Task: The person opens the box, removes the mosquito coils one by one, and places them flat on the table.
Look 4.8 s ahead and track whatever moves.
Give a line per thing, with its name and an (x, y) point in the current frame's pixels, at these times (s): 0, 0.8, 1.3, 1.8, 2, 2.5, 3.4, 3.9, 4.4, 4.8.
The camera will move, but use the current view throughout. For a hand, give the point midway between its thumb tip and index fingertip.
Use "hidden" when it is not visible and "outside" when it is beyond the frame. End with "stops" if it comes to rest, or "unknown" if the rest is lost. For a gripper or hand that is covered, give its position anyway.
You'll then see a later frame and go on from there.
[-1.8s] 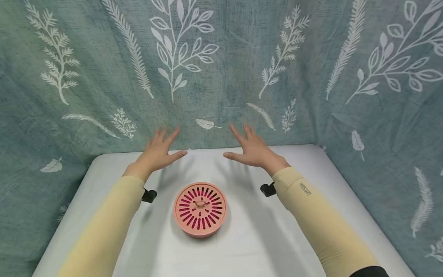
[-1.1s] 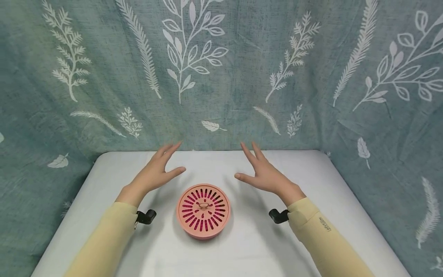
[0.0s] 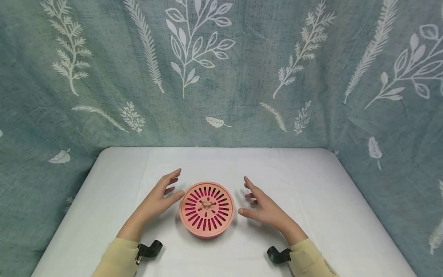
pink slotted round lid: (207, 209) (207, 209) (207, 209) (209, 208) (209, 208) (209, 207) (209, 207) (195, 198) (167, 195) (148, 196)
left hand: (190, 179) (203, 190) (217, 198) (219, 201) (218, 201) (218, 200) (218, 199) (202, 190) (174, 187) (155, 188)
right hand: (246, 190) (234, 207) stops

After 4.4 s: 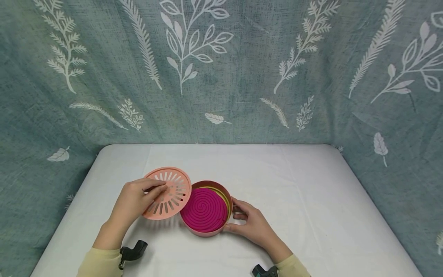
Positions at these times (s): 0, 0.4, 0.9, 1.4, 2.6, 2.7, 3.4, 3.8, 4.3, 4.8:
pink slotted round lid: (165, 193) (146, 195) (131, 202) (128, 205) stops
left hand: (172, 185) (153, 187) (140, 191) (136, 194) (141, 189) (144, 189) (180, 196) (191, 201) (197, 206) (197, 205)

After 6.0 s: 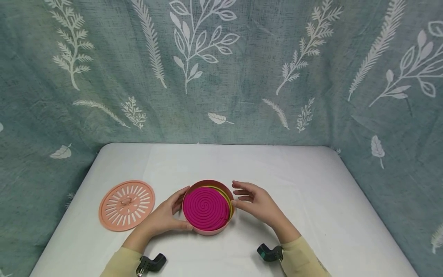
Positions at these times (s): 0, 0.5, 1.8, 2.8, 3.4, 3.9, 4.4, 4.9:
magenta mosquito coil: (206, 208) (206, 208) (206, 206) (206, 205) (207, 205) (207, 206) (210, 198) (219, 186)
right hand: (236, 190) (223, 187) (215, 190) (219, 191) (221, 192) (222, 192) (227, 185) (237, 176)

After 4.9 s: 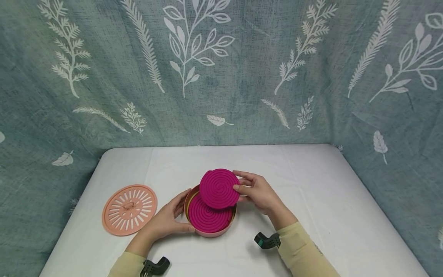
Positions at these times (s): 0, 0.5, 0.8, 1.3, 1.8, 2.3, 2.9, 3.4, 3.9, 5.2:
magenta mosquito coil: (220, 189) (231, 178) (239, 174) (246, 171) stops
right hand: (238, 178) (250, 171) (257, 167) (263, 166) (264, 163) (263, 161) (261, 162) (261, 163) (263, 164) (269, 167)

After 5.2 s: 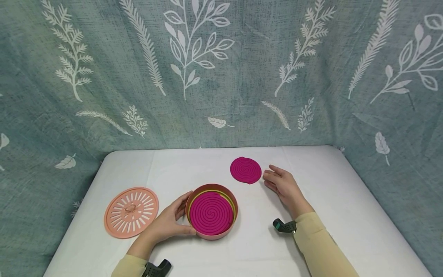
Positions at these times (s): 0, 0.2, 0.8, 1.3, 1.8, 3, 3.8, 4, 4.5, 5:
right hand: (270, 169) (268, 168) (256, 169) (244, 175) (232, 182) (224, 192) stops

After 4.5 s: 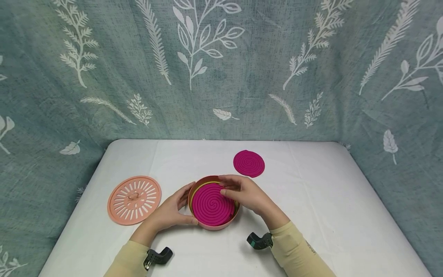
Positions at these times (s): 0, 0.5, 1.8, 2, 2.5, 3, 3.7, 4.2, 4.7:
magenta mosquito coil: (213, 205) (213, 204) (214, 205) (214, 205) (215, 204) (218, 194) (228, 180) (243, 173) (257, 168)
right hand: (224, 183) (224, 184) (228, 190) (228, 190) (228, 189) (233, 181) (246, 171) (260, 167) (273, 164)

